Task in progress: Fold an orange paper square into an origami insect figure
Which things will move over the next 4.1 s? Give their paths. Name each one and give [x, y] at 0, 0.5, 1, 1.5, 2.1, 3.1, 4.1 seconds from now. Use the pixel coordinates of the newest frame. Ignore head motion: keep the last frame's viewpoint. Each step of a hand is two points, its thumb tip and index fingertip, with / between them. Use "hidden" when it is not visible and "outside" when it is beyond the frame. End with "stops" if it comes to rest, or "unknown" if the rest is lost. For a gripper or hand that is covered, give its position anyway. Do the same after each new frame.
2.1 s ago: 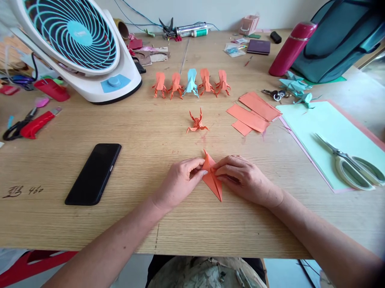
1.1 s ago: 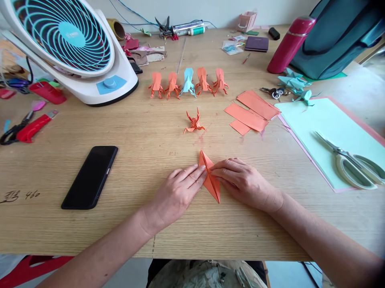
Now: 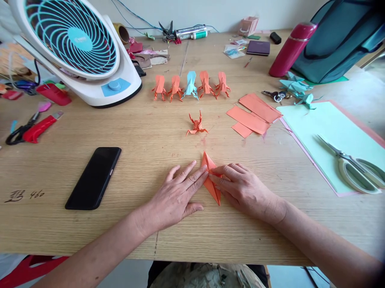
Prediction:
orange diamond-shaped folded paper: [211, 177] [210, 178] [210, 177] [210, 180] [207, 178] [211, 172] [218, 171]
left hand: [203, 205]/[209, 173] [207, 198]/[210, 165] [212, 190]/[207, 158] [210, 198]/[213, 164] [208, 195]/[211, 161] [205, 171]/[203, 160] [220, 170]/[215, 169]
right hand: [219, 185]/[212, 185] [220, 184]/[215, 188] [218, 184]/[213, 185] [218, 186]/[212, 186] [218, 185]/[213, 187] [221, 173]/[220, 170] [222, 169]/[220, 165]

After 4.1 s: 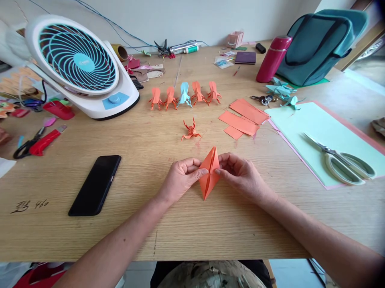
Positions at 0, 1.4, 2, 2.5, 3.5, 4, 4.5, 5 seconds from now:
orange diamond-shaped folded paper: [211, 172] [214, 179] [211, 178] [210, 174] [214, 169] [214, 189] [213, 185] [213, 186]
left hand: [212, 170]/[208, 170] [215, 178]/[204, 185] [207, 169]/[201, 183] [214, 181]/[210, 179] [214, 184]/[218, 175] [209, 196]/[214, 193] [209, 198]/[215, 194] [208, 199]/[213, 195]
right hand: [214, 169]/[213, 166] [217, 166]/[222, 177] [217, 167]/[221, 176] [216, 168]/[220, 175] [218, 163]/[220, 164] [225, 192]/[218, 191] [224, 199]/[216, 201] [218, 199]/[216, 204]

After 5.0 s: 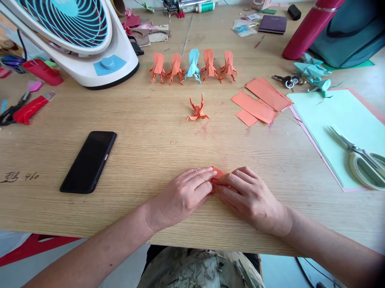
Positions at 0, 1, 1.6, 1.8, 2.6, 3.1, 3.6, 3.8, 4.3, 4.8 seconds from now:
left hand: [211, 190]/[216, 186] [198, 205]/[205, 180] [210, 189]/[210, 192] [210, 187]/[211, 191] [215, 185]/[214, 190] [214, 183]/[215, 189] [215, 183]/[215, 189] [214, 184]/[216, 189] [215, 184]/[216, 188] [210, 181]/[211, 188]
right hand: [222, 190]/[218, 195] [221, 189]/[220, 196] [224, 185]/[221, 192] [231, 188]/[227, 193] [231, 184]/[228, 188] [245, 186]/[241, 187] [237, 182]/[235, 187] [236, 181]/[234, 186] [227, 183]/[224, 187] [225, 183]/[232, 191]

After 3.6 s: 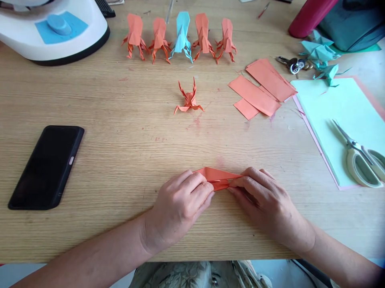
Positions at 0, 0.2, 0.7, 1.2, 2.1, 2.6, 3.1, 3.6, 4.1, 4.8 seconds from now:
left hand: [211, 189]/[210, 195] [210, 190]/[212, 194] [211, 190]/[212, 193] [205, 187]/[205, 194] [200, 183]/[198, 190] [207, 193]/[216, 183] [199, 198]/[214, 182] [198, 200]/[214, 182] [212, 190]/[216, 182] [214, 183]/[213, 186]
right hand: [235, 186]/[232, 192] [233, 185]/[232, 190] [224, 188]/[220, 193] [222, 187]/[229, 197] [220, 183]/[227, 194] [223, 184]/[227, 190] [247, 198]/[232, 196] [231, 186]/[229, 189] [228, 185]/[230, 192] [228, 184]/[232, 190]

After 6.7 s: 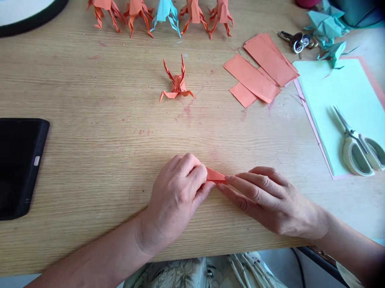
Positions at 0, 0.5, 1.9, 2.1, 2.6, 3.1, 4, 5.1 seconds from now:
orange diamond-shaped folded paper: [212, 176] [212, 175] [212, 175] [211, 175] [208, 177] [209, 176] [204, 173] [206, 175]
left hand: [208, 178]/[204, 186] [209, 176]/[205, 185] [208, 178]/[204, 187] [209, 177]/[203, 186] [197, 179]/[205, 181] [200, 181]/[208, 182] [201, 223]/[206, 183] [207, 230]/[207, 184]
right hand: [240, 194]/[223, 190] [244, 192]/[226, 189] [238, 198]/[223, 192] [234, 196]/[218, 188] [236, 195]/[221, 190] [230, 198]/[212, 191] [233, 200]/[212, 191] [237, 205]/[221, 190]

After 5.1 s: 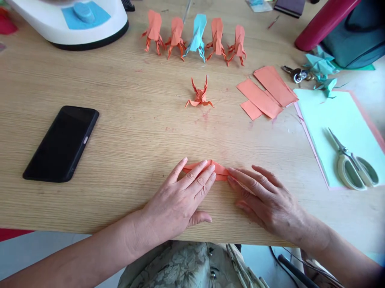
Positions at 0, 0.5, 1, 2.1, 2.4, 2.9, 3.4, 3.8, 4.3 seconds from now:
orange diamond-shaped folded paper: [217, 170] [209, 167] [209, 167] [205, 170] [206, 169] [204, 168] [205, 166] [208, 169] [204, 171]
left hand: [214, 217]/[217, 177] [213, 218]/[216, 177] [213, 213]/[208, 187] [194, 197]/[202, 181] [196, 198]/[202, 180] [190, 198]/[200, 179] [190, 201]/[199, 179] [196, 206]/[198, 178] [195, 202]/[189, 174]
right hand: [242, 199]/[228, 184] [228, 189]/[213, 175] [228, 194]/[212, 177] [226, 191]/[212, 177] [226, 192]/[210, 177] [223, 190]/[208, 179] [221, 190]/[210, 182] [225, 192]/[209, 180] [227, 191]/[210, 179]

